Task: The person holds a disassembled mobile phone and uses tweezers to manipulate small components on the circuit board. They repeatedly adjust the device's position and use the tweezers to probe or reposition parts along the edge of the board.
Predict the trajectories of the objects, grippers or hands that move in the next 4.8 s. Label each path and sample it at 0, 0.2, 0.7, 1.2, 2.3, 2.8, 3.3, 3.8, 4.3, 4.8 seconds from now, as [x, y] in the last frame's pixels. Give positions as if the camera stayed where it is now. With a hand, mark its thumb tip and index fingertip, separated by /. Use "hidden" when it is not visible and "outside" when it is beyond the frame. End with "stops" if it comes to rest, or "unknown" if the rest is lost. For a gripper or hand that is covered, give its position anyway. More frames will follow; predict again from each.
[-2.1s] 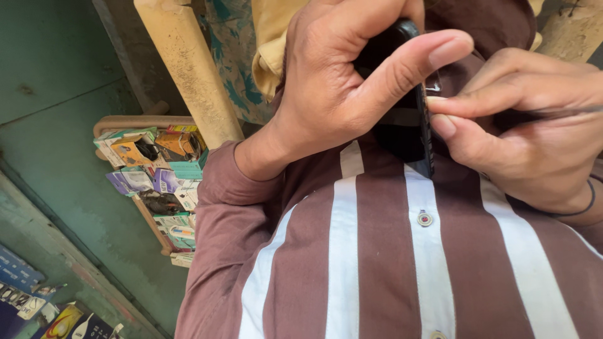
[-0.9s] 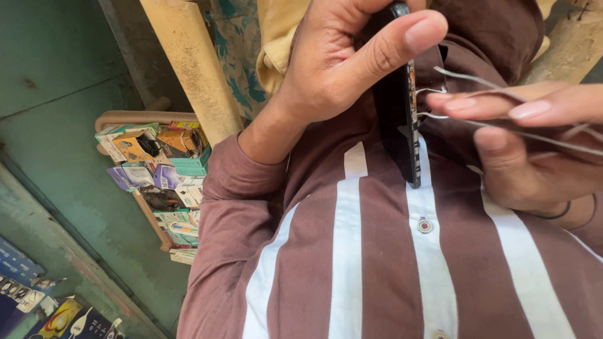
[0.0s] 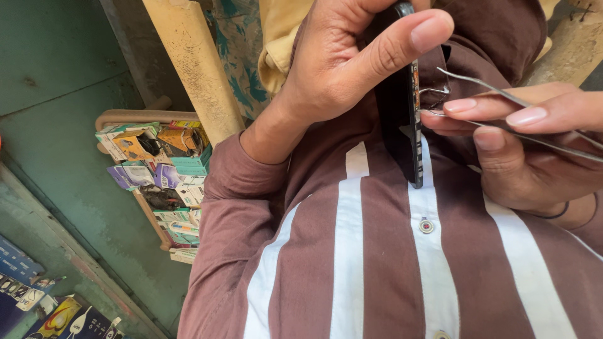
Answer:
curved metal tweezers: [542, 141] [541, 142] [542, 142] [542, 142] [528, 118] [529, 116] [534, 122] [527, 127] [535, 122] [527, 121]
left hand: [432, 28]/[424, 36] [433, 27]/[424, 37] [434, 27]/[427, 38] [436, 27]/[426, 38] [442, 31]/[422, 47] [441, 32]/[426, 45] [440, 30]/[429, 44] [444, 31]/[426, 48] stops
right hand: [492, 123]/[514, 97] [495, 125]/[523, 103] [497, 124]/[525, 100] [496, 124]/[521, 102] [488, 132]/[517, 111] [493, 133]/[518, 111] [496, 136]/[499, 119] [485, 140]/[491, 124] [494, 136]/[489, 116] [486, 138]/[503, 114]

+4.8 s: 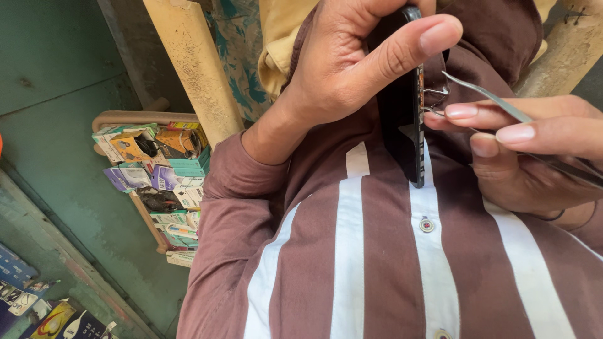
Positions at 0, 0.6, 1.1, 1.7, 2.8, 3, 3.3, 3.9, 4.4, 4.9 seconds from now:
right hand: [485, 136]/[502, 112] [491, 131]/[515, 106] [498, 128]/[516, 108] [496, 131]/[514, 106] [491, 134]/[506, 109] [489, 135]/[506, 110] [485, 141]/[491, 120] [492, 139]/[512, 124] [488, 143]/[502, 121] [486, 143]/[498, 118]

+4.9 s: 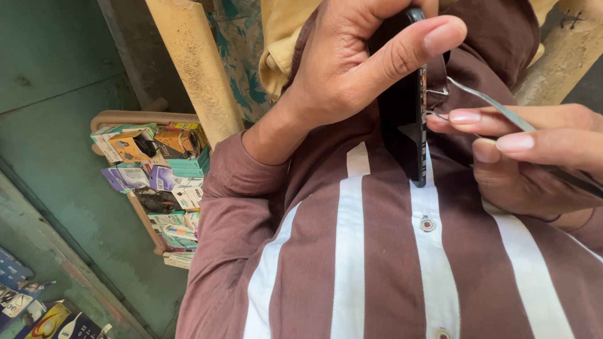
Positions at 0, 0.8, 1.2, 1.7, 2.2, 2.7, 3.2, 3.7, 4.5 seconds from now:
black disassembled mobile phone: [417, 98] [414, 99] [416, 97] [417, 98] [416, 97] [416, 98] [417, 97] [394, 94] [435, 56]
curved metal tweezers: [529, 128] [522, 128] [522, 130] [525, 131] [524, 128] [523, 128] [532, 121] [566, 91] [580, 76]
left hand: [448, 31]/[427, 44] [447, 32]/[426, 42] [449, 29]/[426, 45] [448, 31]/[427, 44] [451, 29]/[425, 45] [451, 30]/[424, 46] [444, 31]/[425, 44] [382, 15]/[387, 35] outside
right hand: [487, 143]/[500, 118] [481, 142]/[480, 122] [477, 143]/[481, 129] [480, 145]/[482, 131] [477, 138]/[469, 122] [476, 136]/[470, 117] [507, 137]/[500, 118] [594, 84]/[584, 65] [549, 97]/[594, 64]

